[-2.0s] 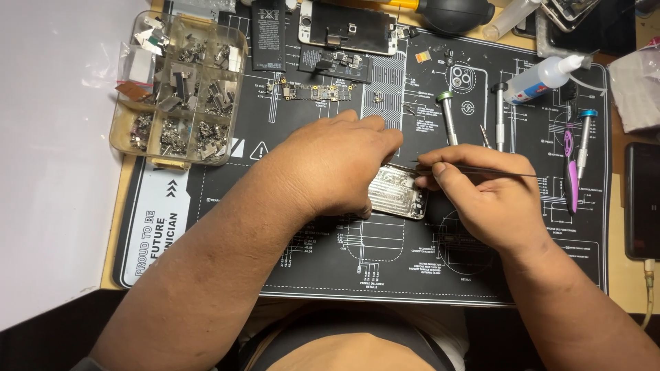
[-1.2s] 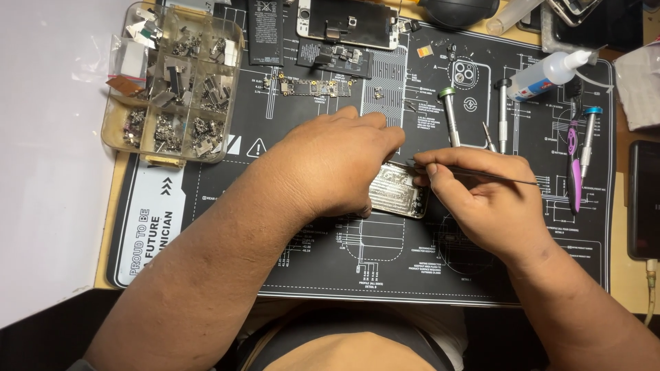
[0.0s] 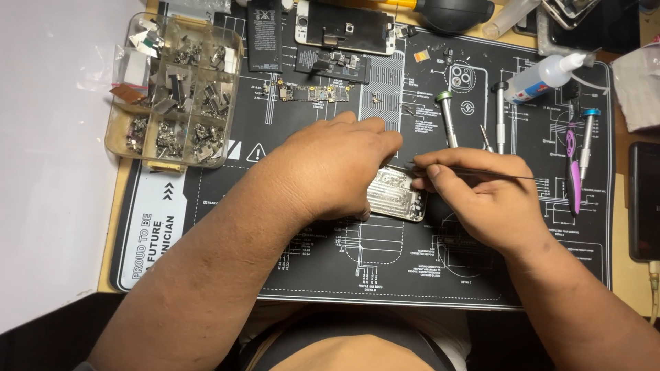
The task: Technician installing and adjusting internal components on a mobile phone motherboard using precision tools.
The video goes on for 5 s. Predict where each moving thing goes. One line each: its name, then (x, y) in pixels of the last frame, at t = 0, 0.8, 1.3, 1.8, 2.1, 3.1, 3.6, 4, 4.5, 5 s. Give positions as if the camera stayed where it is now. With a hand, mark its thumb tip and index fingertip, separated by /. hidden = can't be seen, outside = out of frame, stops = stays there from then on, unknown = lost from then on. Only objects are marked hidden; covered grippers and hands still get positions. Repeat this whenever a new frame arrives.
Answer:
silver phone housing: (375, 190) (375, 190) (374, 190) (376, 189) (377, 189) (376, 189) (378, 166) (374, 176) (373, 188) (374, 190)
black tweezers: (475, 171) (463, 177) (445, 203) (470, 178) (479, 166) (458, 199) (529, 159) (498, 187) (482, 190) (493, 185)
left hand: (364, 213)/(383, 166) (365, 206)/(386, 164) (360, 195)/(383, 166) (362, 211)/(381, 164) (365, 216)/(382, 164) (360, 190)/(384, 166) (375, 204)/(368, 141) (374, 158)/(372, 145) (376, 171)/(384, 139) (383, 176)/(396, 136)
right hand: (432, 167)/(419, 165) (427, 170)/(410, 163) (416, 189)/(403, 173) (429, 172)/(411, 164) (440, 163)/(425, 161) (423, 185)/(412, 172) (474, 157)/(490, 138) (446, 188)/(451, 180) (434, 191)/(441, 182) (443, 184)/(447, 176)

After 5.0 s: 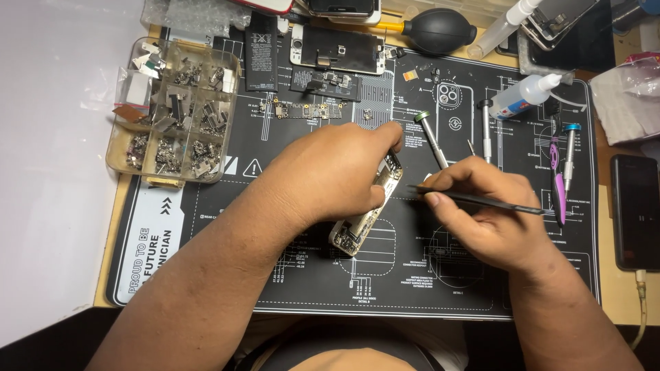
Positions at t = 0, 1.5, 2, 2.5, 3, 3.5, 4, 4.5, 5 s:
silver phone housing: (366, 204) (340, 224) (334, 224) (335, 225) (359, 223) (368, 224) (374, 229) stops
black tweezers: (476, 200) (528, 184) (528, 184) (528, 184) (528, 184) (528, 184) hidden hidden hidden
silver screwdriver with red cap: (480, 170) (480, 170) (490, 183) (466, 191) (409, 179) (407, 170) (503, 152) (500, 166) (502, 169)
left hand: (375, 191)/(387, 152) (371, 197)/(373, 178) (364, 189)/(362, 158) (345, 169)/(341, 170) (317, 178)/(318, 177) (334, 179)/(330, 165) (411, 160)/(418, 137) (414, 157)/(415, 154) (422, 155)/(427, 154)
right hand: (432, 198)/(436, 190) (500, 192)/(500, 193) (487, 197)/(493, 183) (458, 208)/(470, 181) (393, 176)/(388, 161) (393, 168)/(387, 152) (511, 154)/(488, 137) (501, 174)/(484, 154) (502, 181)/(486, 159)

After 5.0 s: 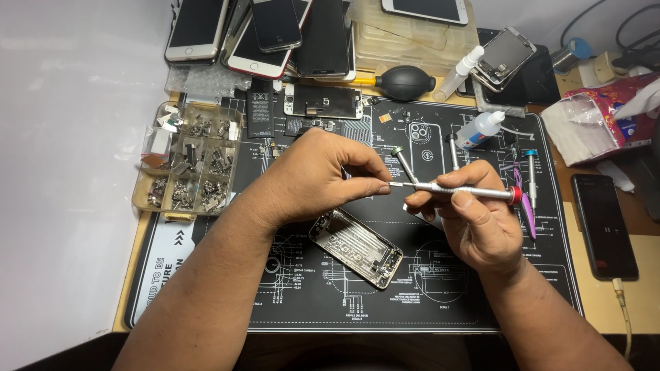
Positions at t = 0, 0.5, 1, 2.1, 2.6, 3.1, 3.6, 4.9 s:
silver phone housing: (356, 246) (356, 246) (356, 246) (356, 246) (356, 246) (356, 246) (356, 246) (377, 241)
silver screwdriver with red cap: (456, 190) (460, 191) (457, 193) (463, 196) (464, 195) (463, 195) (480, 193) (366, 265)
left hand: (388, 182)/(391, 181) (388, 184)/(389, 184) (385, 187)/(388, 188) (387, 184)/(393, 185) (387, 186)/(394, 185) (388, 186)/(395, 184) (335, 219)/(343, 216) (351, 282)/(336, 241)
right hand: (461, 200)/(446, 183) (465, 202)/(450, 187) (461, 202)/(447, 186) (465, 205)/(453, 189) (466, 205)/(454, 189) (465, 204)/(453, 189) (480, 211)/(470, 190) (375, 287)/(372, 272)

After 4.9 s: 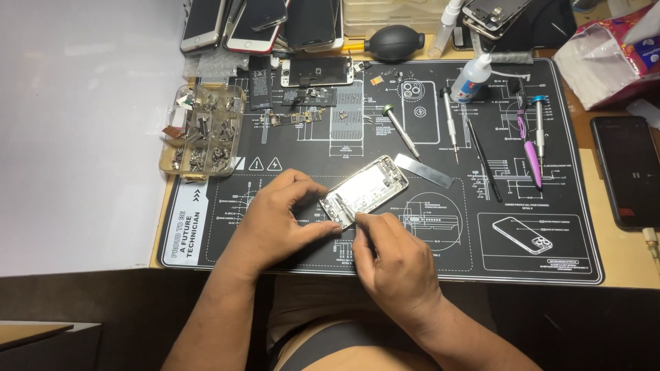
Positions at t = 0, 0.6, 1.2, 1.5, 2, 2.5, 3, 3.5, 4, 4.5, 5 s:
black tweezers: (484, 160) (484, 160) (484, 160) (484, 160) (484, 160) (484, 160) (484, 160) (480, 155) (484, 82) (426, 118) (402, 140)
silver screwdriver with red cap: (354, 213) (353, 213) (357, 216) (351, 214) (351, 215) (349, 211) (436, 193) (467, 168) (467, 168) hidden hidden
left hand: (341, 229)/(328, 194) (341, 229)/(328, 195) (340, 228)/(328, 194) (341, 228)/(328, 195) (341, 227)/(327, 195) (339, 227)/(327, 196) (353, 230)/(336, 184) (324, 200)/(340, 168) (336, 202)/(346, 166) (335, 203)/(346, 170) (334, 200)/(344, 173)
right hand: (361, 232)/(358, 218) (360, 229)/(357, 215) (353, 223)/(362, 211) (357, 219)/(360, 225) (353, 219)/(357, 227) (353, 219)/(350, 213) (435, 196)/(432, 174) (483, 152)/(490, 146) (480, 105)/(498, 60) (402, 143)/(397, 134) (382, 162)/(379, 155)

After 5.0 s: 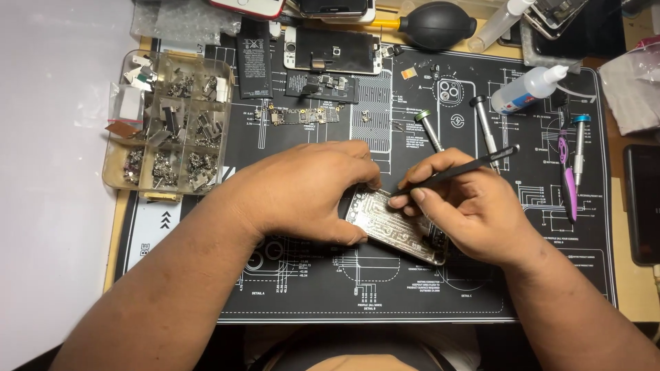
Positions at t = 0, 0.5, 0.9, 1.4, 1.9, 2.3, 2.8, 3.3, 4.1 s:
black tweezers: (454, 171) (448, 183) (467, 191) (472, 173) (468, 170) (458, 179) (463, 195) (452, 201) (439, 189)
left hand: (359, 237)/(366, 198) (358, 238)/(365, 199) (356, 239)/(366, 195) (356, 238)/(364, 197) (357, 238)/(366, 197) (357, 239)/(370, 192) (356, 247)/(367, 193) (360, 258)/(368, 195) (361, 259)/(365, 197)
right hand: (420, 193)/(415, 182) (420, 196)/(413, 187) (433, 190)/(435, 193) (441, 183)/(435, 170) (433, 186)/(429, 179) (422, 192)/(421, 191) (427, 195)/(420, 188) (417, 196)/(416, 191) (407, 192)/(407, 199)

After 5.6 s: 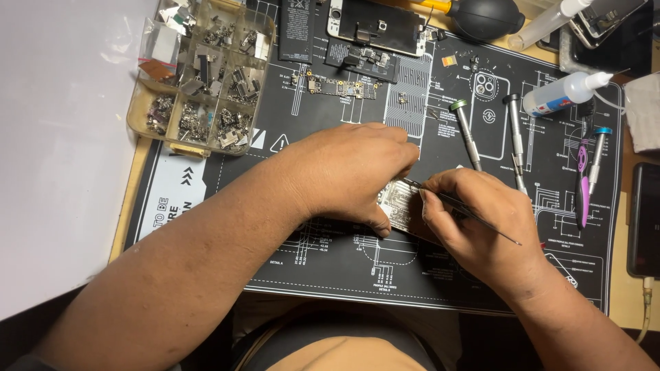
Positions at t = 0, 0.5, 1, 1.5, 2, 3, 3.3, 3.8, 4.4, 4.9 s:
black tweezers: (462, 209) (478, 185) (477, 192) (459, 208) (462, 216) (549, 202) (499, 207) (491, 206) (479, 189) (475, 194)
right hand: (431, 194)/(434, 195) (438, 180)/(442, 178) (463, 187)/(449, 180) (450, 217)/(433, 199) (446, 223)/(431, 204) (516, 191)/(496, 183) (471, 198)/(458, 194) (466, 194)/(455, 190) (462, 179)/(446, 188) (449, 192)/(435, 190)

